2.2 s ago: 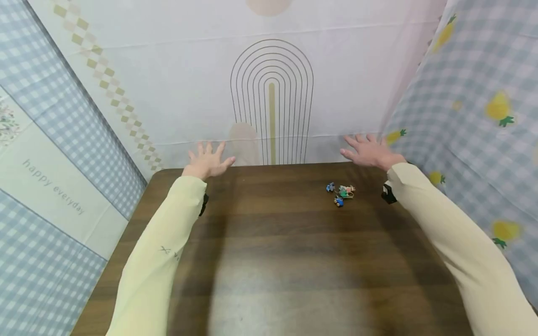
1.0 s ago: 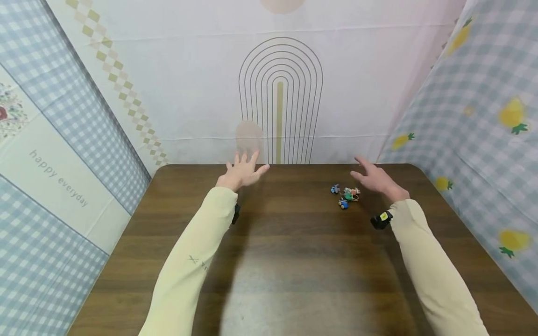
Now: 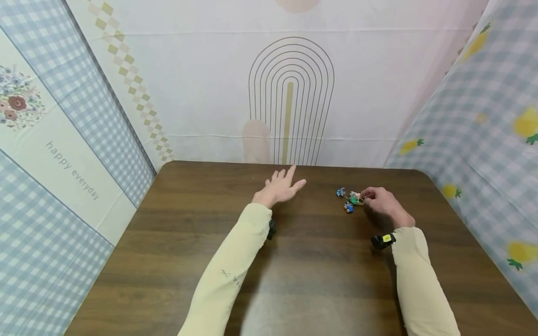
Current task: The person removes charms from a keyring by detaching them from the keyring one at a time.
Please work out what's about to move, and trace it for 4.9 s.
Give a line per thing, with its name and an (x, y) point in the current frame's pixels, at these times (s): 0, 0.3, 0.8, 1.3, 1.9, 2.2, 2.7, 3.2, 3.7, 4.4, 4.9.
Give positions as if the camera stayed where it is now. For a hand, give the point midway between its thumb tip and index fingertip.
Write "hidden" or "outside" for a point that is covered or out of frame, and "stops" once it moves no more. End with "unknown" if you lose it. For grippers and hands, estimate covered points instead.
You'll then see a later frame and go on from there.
keyring with colorful charms: (354, 200) (353, 200) (352, 201) (351, 202) (351, 201) (352, 202) (351, 200) (350, 200) (348, 197) (334, 195) (329, 191)
left hand: (302, 172) (312, 179) (337, 191) (347, 199) (348, 200) (350, 202) (349, 203) (347, 201) (348, 194) (334, 189) (327, 184)
right hand: (364, 198) (362, 202) (361, 203) (358, 199) (354, 201) (357, 201) (360, 196) (358, 192) (356, 188) (350, 185) (343, 177)

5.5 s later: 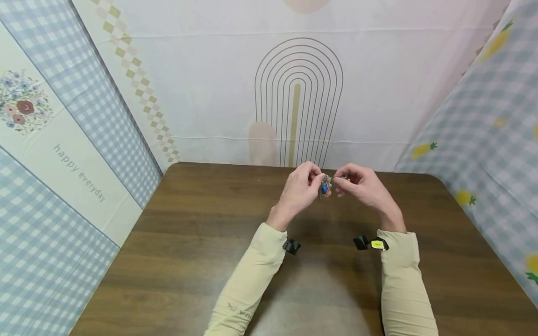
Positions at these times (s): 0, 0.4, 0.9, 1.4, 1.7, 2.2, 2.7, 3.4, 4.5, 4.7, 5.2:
keyring with colorful charms: (326, 186) (323, 183) (321, 191) (320, 195) (320, 200) (318, 207) (315, 212) (313, 198) (321, 199) stops
small blue figure charm: hidden hidden hidden hidden hidden hidden hidden (335, 189) (342, 182) stops
left hand: (323, 176) (319, 177) (317, 182) (320, 186) (319, 190) (320, 193) (317, 196) (315, 187) (322, 195) stops
right hand: (337, 180) (330, 182) (326, 185) (323, 185) (319, 188) (321, 195) (319, 203) (328, 194) (331, 188) stops

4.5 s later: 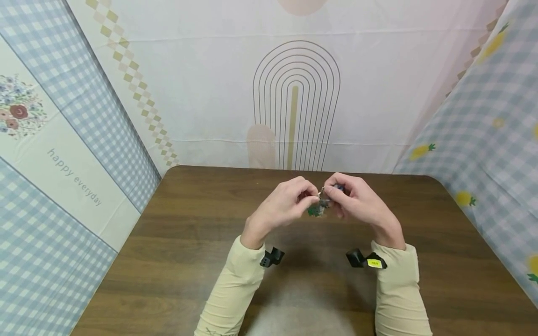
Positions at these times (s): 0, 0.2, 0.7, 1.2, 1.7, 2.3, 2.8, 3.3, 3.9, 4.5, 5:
left hand: (318, 200) (320, 200) (320, 200) (321, 199) (324, 198) (317, 193) (327, 190) (322, 185) (313, 188) (311, 191) (316, 187)

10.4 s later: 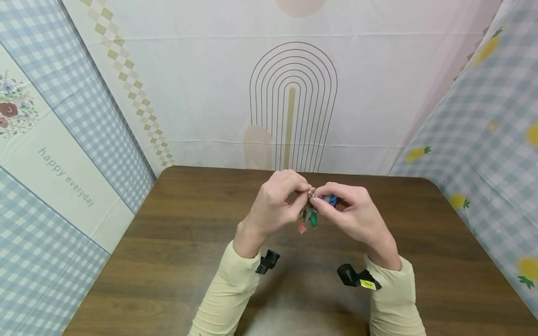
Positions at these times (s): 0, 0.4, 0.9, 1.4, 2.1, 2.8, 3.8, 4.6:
keyring with colorful charms: (308, 213) (306, 210) (303, 206) (300, 205) (301, 201) (295, 198) stops
small blue figure charm: (331, 200) (330, 202) (326, 204) (322, 205) (324, 206) (335, 203) (360, 212) (368, 217)
left hand: (311, 191) (308, 189) (305, 188) (300, 186) stops
right hand: (315, 204) (313, 206) (312, 207) (309, 210) (312, 210) (330, 207) (360, 216) (369, 215)

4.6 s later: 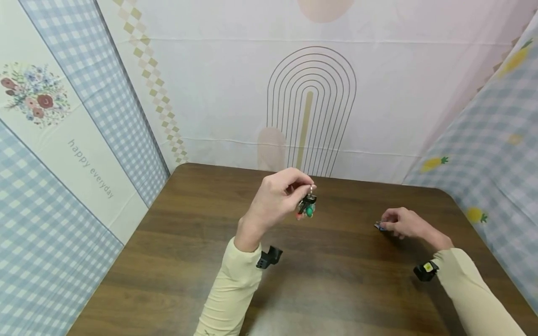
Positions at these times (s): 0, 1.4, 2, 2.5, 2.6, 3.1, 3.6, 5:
keyring with colorful charms: (308, 204) (309, 205) (313, 206) (313, 206) (313, 206) (320, 203) (319, 213) (327, 213)
left hand: (313, 187) (314, 188) (317, 189) (317, 188) (318, 188) (325, 188) (327, 194) (330, 194)
right hand: (382, 225) (382, 210) (363, 205) (347, 197) (343, 197) (330, 196) (324, 207) (331, 209)

